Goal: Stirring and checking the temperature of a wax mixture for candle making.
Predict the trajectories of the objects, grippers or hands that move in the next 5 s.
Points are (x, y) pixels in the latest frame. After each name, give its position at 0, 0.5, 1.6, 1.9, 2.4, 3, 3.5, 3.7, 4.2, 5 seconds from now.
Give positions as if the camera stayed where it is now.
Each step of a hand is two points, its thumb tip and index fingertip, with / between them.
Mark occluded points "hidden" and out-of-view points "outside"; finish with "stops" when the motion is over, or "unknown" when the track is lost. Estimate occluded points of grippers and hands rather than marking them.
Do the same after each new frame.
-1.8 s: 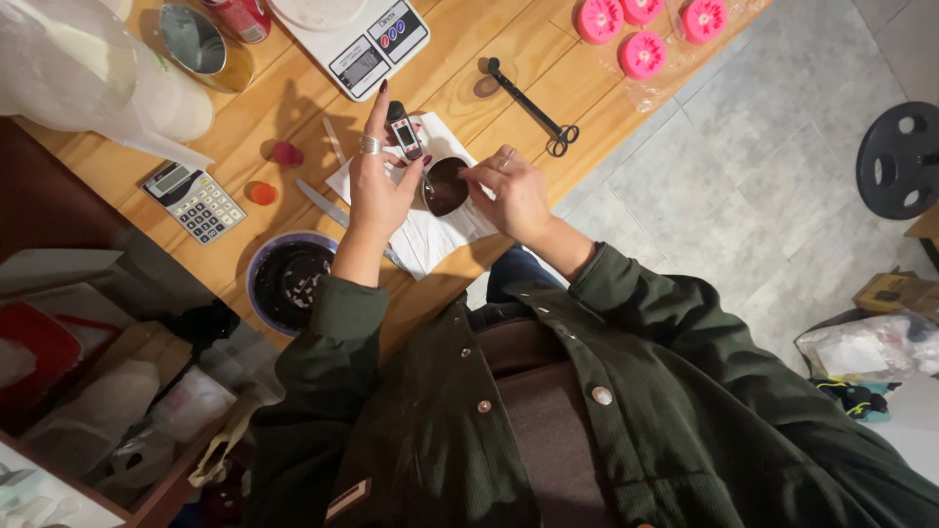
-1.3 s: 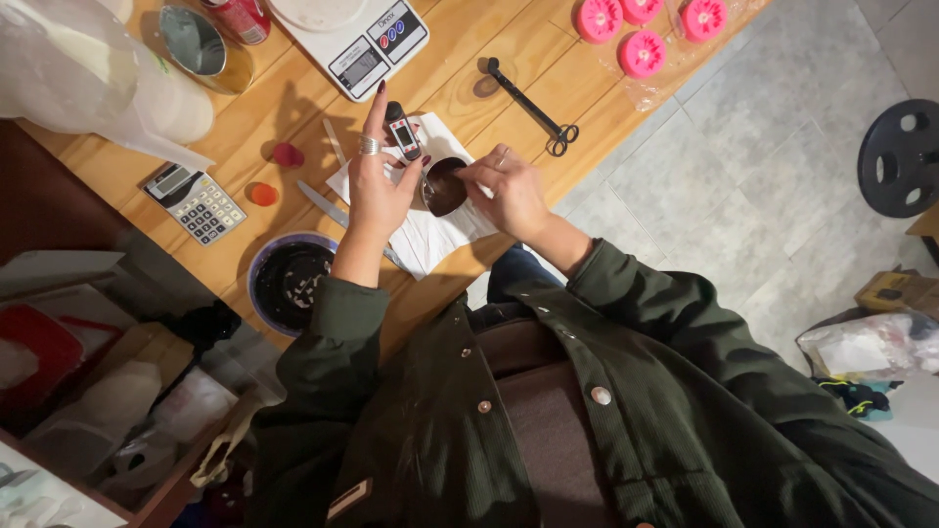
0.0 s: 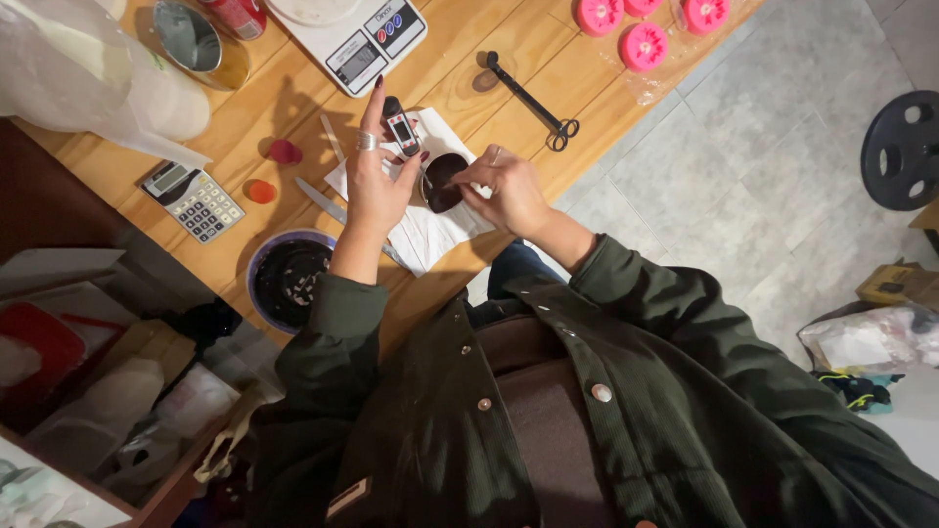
black digital probe thermometer: (402, 131) (404, 131) (402, 133) (403, 133) (402, 133) (403, 134) (403, 133) (401, 133) (413, 119) (431, 107)
wooden stirring stick: (448, 186) (455, 174) (446, 178) (456, 170) (445, 184) (460, 172) (454, 171) (459, 180) (455, 182) (448, 175)
left hand: (420, 154)/(377, 85) (421, 154)/(379, 84) (422, 156)/(378, 85) (422, 156)/(378, 87) (421, 155)/(377, 85) (421, 154)/(378, 86) (421, 155)/(379, 85) (420, 155)/(377, 85) (430, 144)/(389, 72) (448, 136)/(426, 81)
right hand: (468, 187)/(456, 178) (473, 177)/(461, 167) (465, 185)/(454, 176) (472, 180)/(461, 171) (469, 186)/(458, 176) (475, 182)/(465, 173) (473, 182)/(462, 173) (474, 187)/(464, 178) (468, 177)/(459, 161) (476, 148)/(477, 115)

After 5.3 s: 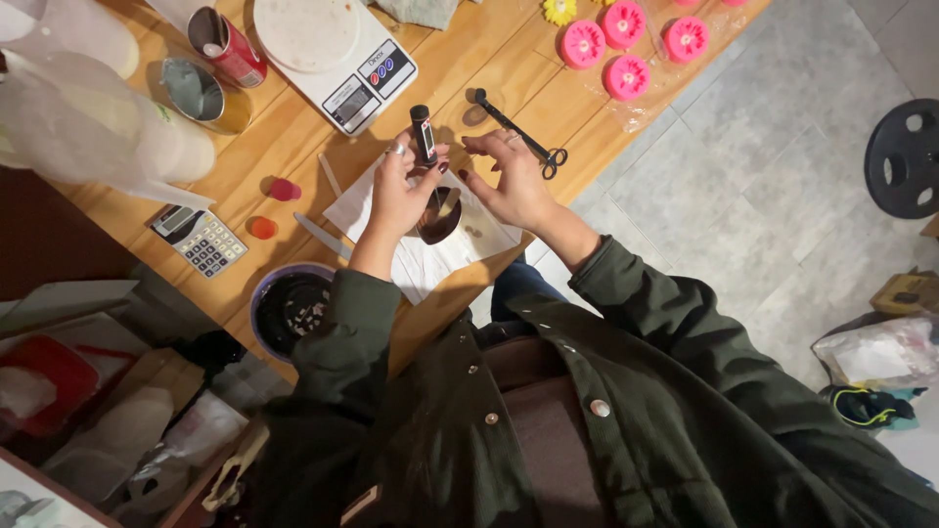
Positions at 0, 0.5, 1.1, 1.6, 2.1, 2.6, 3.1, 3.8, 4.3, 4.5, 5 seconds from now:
black digital probe thermometer: (424, 138) (438, 130) (430, 139) (411, 150) (386, 156) (390, 140) (399, 122) stops
wooden stirring stick: (446, 205) (446, 205) (446, 205) (430, 231) (409, 220) (435, 210) (445, 182) (449, 169) (461, 174) (458, 175) (450, 174)
left hand: (443, 165)/(425, 124) (439, 166)/(423, 127) (439, 165)/(420, 126) (418, 171)/(404, 135) (400, 178)/(364, 113) (406, 160)/(372, 94) (415, 141)/(376, 77) (419, 145)/(379, 83) stops
right hand: (466, 175)/(464, 140) (458, 155)/(456, 108) (459, 176)/(447, 142) (436, 230)/(437, 223) (413, 223)/(409, 217) (443, 216)/(439, 210) (455, 188)/(449, 183) (458, 167)/(455, 161) (468, 177)/(464, 173) (465, 176)/(463, 172) (459, 174)/(456, 168)

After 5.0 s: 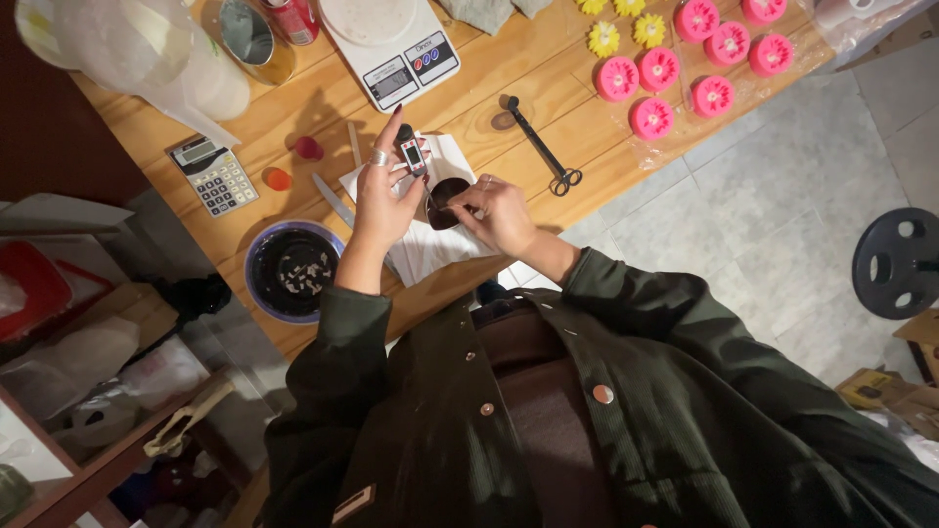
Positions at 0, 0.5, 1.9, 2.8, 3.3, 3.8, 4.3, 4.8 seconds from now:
black digital probe thermometer: (411, 153) (410, 154) (411, 153) (406, 161) (413, 170) stops
wooden stirring stick: (445, 207) (450, 214) (448, 196) (444, 218) (446, 213) (442, 206) (438, 204) (444, 188)
left hand: (421, 177)/(397, 109) (420, 176)/(396, 109) (419, 175)/(395, 108) (415, 181)/(395, 119) (421, 188)/(406, 137) (423, 193)/(407, 147) (421, 194)/(406, 146) (424, 194)/(413, 145)
right hand: (453, 209)/(452, 203) (460, 217)/(457, 212) (461, 191)/(459, 185) (452, 217)/(451, 214) (453, 212)/(453, 208) (449, 208)/(448, 203) (447, 206)/(445, 201) (450, 193)/(449, 187)

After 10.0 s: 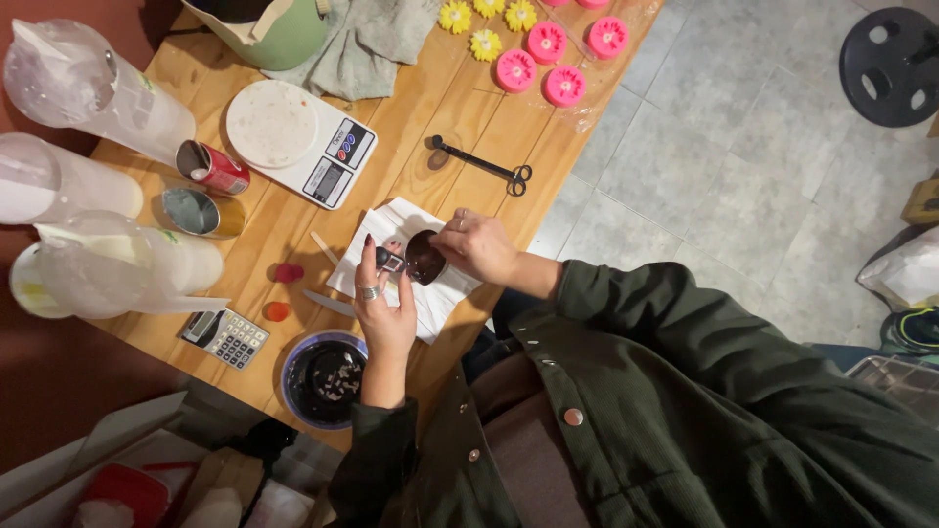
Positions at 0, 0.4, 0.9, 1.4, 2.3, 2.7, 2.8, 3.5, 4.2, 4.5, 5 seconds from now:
wooden stirring stick: (430, 242) (431, 251) (430, 252) (435, 245) (433, 250) (427, 263) (433, 246) (425, 267) (430, 241) (432, 260) (435, 248)

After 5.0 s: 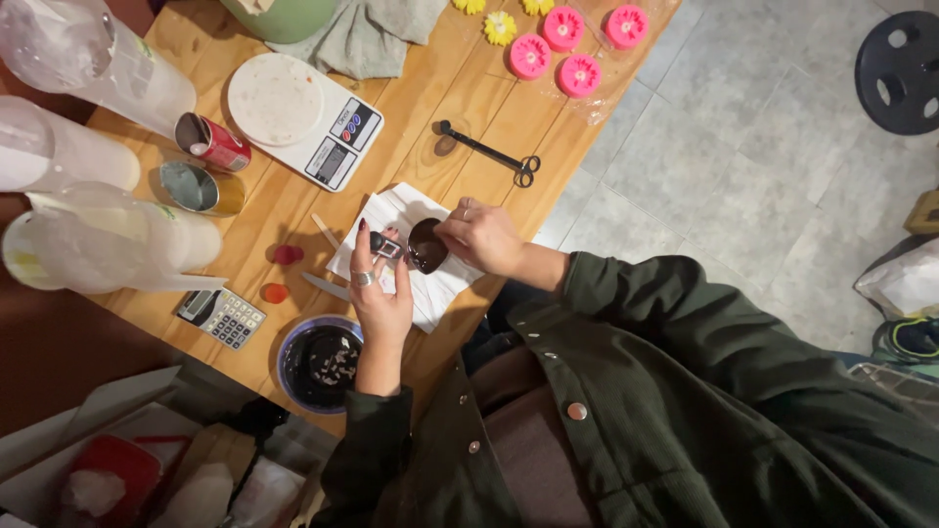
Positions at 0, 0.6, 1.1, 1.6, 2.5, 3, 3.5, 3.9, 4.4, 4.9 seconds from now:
wooden stirring stick: (436, 232) (429, 230) (436, 231) (427, 243) (429, 242) (431, 254) (432, 245) (434, 241) (434, 249) (436, 264)
right hand: (443, 242)/(437, 235) (439, 236)/(434, 229) (444, 234)/(438, 227) (437, 246)/(432, 240) (439, 243)/(433, 238) (439, 254)/(432, 249) (441, 250)/(435, 246) (444, 245)/(437, 241) (445, 252)/(437, 248) (446, 261)/(438, 259)

